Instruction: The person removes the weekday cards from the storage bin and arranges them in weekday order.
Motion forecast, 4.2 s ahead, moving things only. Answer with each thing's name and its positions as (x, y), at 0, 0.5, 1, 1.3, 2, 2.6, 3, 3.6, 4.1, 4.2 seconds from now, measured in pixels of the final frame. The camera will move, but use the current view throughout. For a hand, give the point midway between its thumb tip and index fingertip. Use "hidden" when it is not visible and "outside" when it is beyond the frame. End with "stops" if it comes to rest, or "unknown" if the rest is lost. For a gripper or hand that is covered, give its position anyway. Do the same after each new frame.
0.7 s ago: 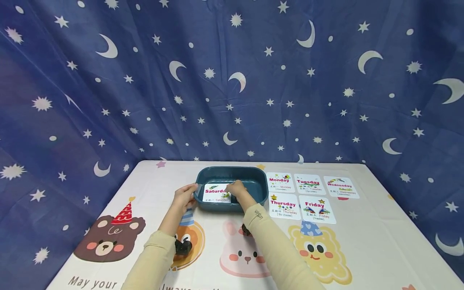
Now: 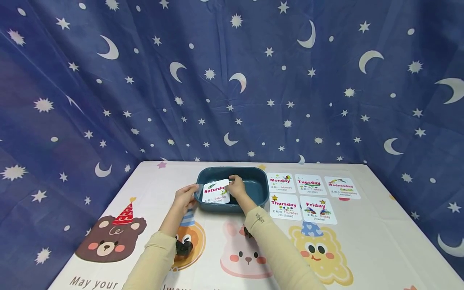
white Saturday card: (216, 192) (219, 189) (219, 188) (221, 183) (235, 180) (257, 190) (284, 198) (318, 200) (344, 208) (345, 208)
right hand: (227, 181) (231, 181) (230, 176) (232, 173) (247, 168) (270, 177) (295, 183) (330, 186) (356, 194) (357, 194)

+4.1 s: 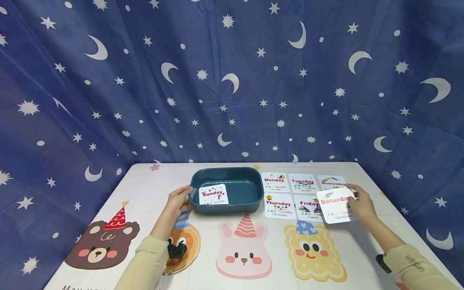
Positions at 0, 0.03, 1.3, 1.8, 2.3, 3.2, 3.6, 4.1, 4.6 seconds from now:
white Saturday card: (336, 205) (338, 205) hidden hidden (342, 209) stops

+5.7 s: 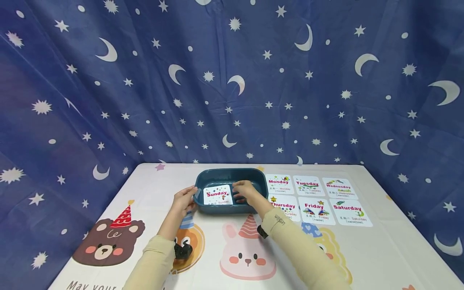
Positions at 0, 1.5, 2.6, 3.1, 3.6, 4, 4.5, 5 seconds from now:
white Sunday card: (218, 195) (215, 192) (218, 183) (224, 181) (243, 193) (265, 204) (284, 230) (288, 243)
right hand: (232, 187) (226, 184) (228, 182) (236, 177) (255, 183) (276, 193) (293, 218) (297, 233)

